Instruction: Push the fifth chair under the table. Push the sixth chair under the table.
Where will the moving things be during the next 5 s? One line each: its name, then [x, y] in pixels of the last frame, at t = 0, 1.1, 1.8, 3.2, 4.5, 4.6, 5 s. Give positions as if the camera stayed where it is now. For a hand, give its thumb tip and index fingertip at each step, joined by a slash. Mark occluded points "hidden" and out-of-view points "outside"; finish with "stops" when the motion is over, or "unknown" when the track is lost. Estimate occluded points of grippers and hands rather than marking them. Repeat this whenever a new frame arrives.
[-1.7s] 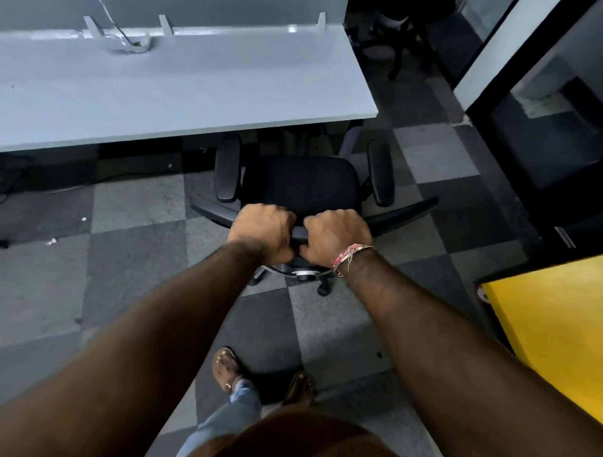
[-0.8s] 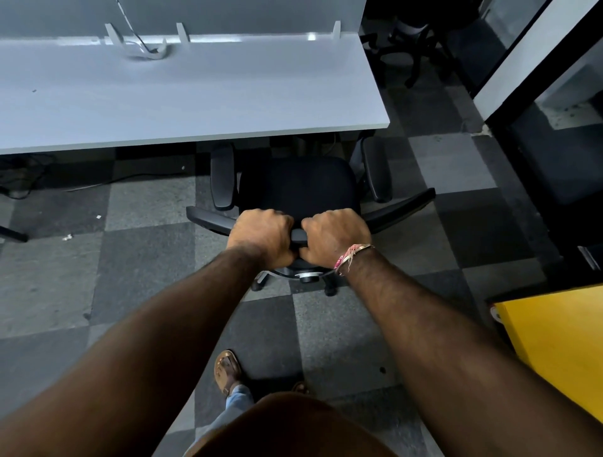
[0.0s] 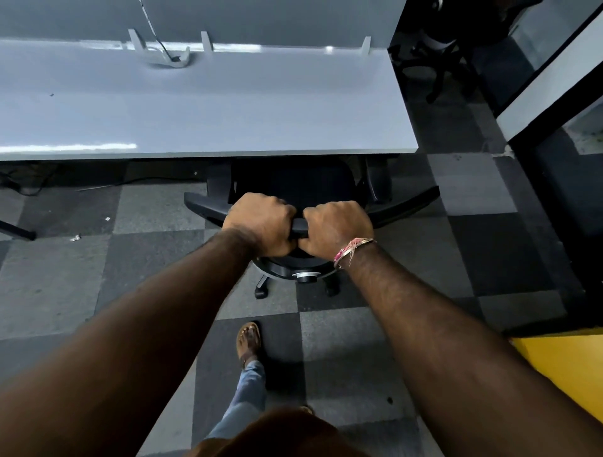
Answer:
black mesh-back office chair: [301, 200] [286, 149] [284, 178] hidden hidden hidden hidden
left hand: [299, 233]/[282, 226] [282, 168]/[272, 161] [245, 164]/[240, 149] outside unknown
right hand: [298, 238]/[315, 226] [287, 175]/[300, 163] [252, 167]/[252, 148] outside outside unknown

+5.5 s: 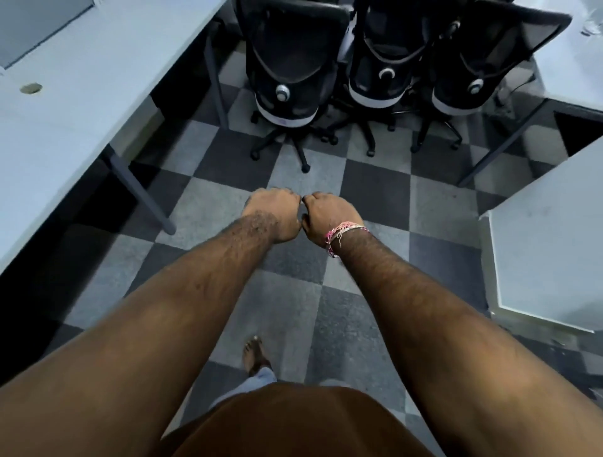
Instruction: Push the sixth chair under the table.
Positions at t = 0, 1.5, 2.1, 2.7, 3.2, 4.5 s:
black mesh-back office chair: [290, 75] [303, 72] [297, 82] [298, 83] [297, 99] [351, 214]
left hand: [297, 216]/[294, 203] outside [274, 5]/[270, 1] [267, 7]/[261, 0] [248, 21]/[242, 17] [278, 115]/[278, 111]
right hand: [305, 212]/[309, 205] outside [278, 4]/[283, 4] [273, 5]/[275, 6] [254, 18]/[257, 24] [279, 123]/[278, 126]

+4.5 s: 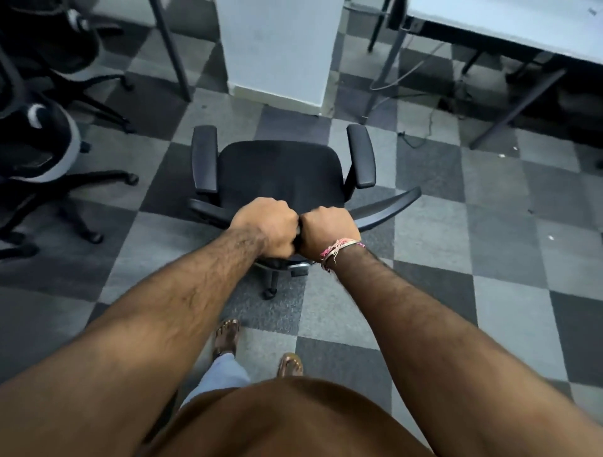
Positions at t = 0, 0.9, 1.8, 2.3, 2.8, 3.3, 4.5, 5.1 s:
black mesh-back office chair: [285, 196] [366, 171] [486, 142] [543, 117] [592, 107] outside outside outside
left hand: [292, 235]/[282, 236] [345, 197]/[337, 188] [469, 143]/[465, 139] [535, 115]/[527, 111] [580, 100]/[579, 91] outside outside outside
right hand: [301, 235]/[311, 236] [349, 195]/[358, 203] [477, 145]/[482, 145] [540, 119]/[543, 121] [587, 101]/[586, 107] outside outside outside

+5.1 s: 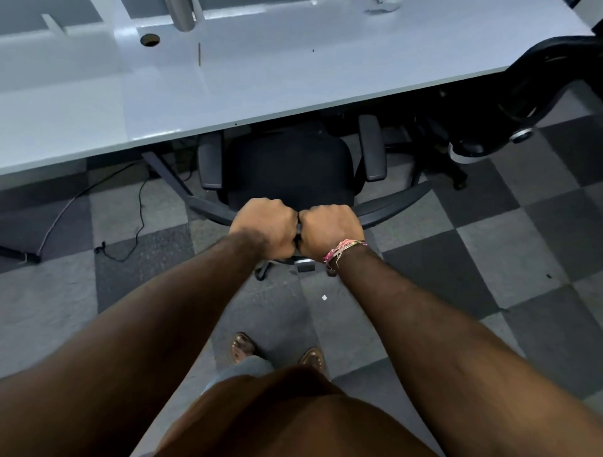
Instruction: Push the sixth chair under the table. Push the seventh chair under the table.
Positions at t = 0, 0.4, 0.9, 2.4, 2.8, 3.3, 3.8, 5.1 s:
black mesh-back office chair: [296, 193] [294, 168] [294, 126] [293, 143] [293, 143] hidden hidden hidden
left hand: [294, 232]/[282, 234] [305, 196]/[291, 198] [294, 133]/[284, 132] [208, 234]/[178, 226] [47, 424]/[23, 424] outside outside unknown
right hand: [299, 227]/[307, 227] [309, 193]/[315, 191] [299, 128]/[303, 123] [197, 236]/[180, 213] [49, 411]/[23, 398] outside outside unknown

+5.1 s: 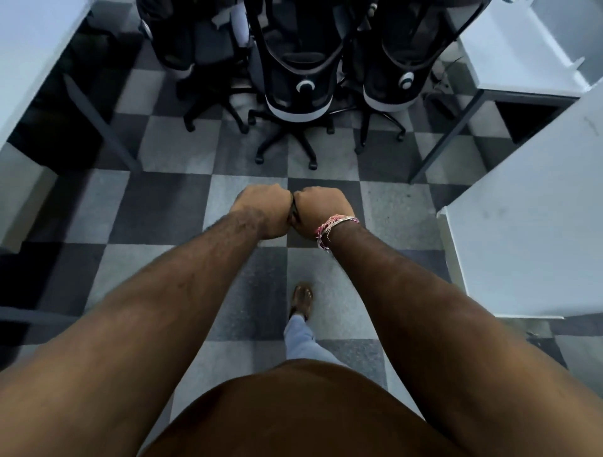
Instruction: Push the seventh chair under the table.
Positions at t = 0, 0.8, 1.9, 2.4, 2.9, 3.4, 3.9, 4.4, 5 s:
black mesh-back office chair: [300, 68] [300, 68] outside outside outside [274, 25] [278, 52] [264, 78] [215, 130]
left hand: [285, 215]/[282, 212] [297, 47]/[296, 48] outside outside [283, 19]/[276, 12] [266, 50]/[259, 43] [265, 79]/[263, 76] [236, 97]/[234, 91] [184, 137]/[190, 123]
right hand: [292, 209]/[297, 205] [304, 49]/[307, 51] outside outside [290, 21]/[295, 19] [271, 46]/[276, 49] [271, 79]/[276, 80] [239, 102]/[235, 103] [184, 142]/[172, 145]

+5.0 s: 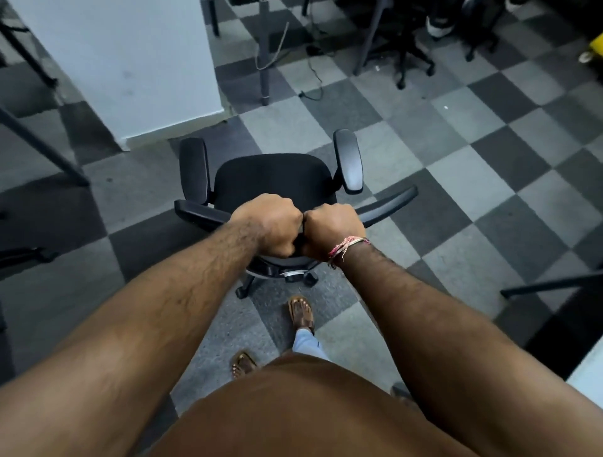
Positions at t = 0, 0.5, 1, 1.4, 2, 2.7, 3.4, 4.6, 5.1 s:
black mesh-back office chair: [281, 196] [361, 179] [408, 149] [426, 122] [429, 66] outside outside outside outside
left hand: [295, 238]/[280, 235] [359, 219]/[349, 208] [396, 180]/[391, 178] [415, 152]/[413, 146] [423, 92]/[417, 89] [406, 19]/[401, 17] outside outside outside
right hand: [298, 238]/[316, 234] [362, 215]/[379, 216] [401, 187]/[419, 185] [421, 157]/[437, 154] [429, 98]/[439, 93] [412, 18]/[420, 19] outside outside outside

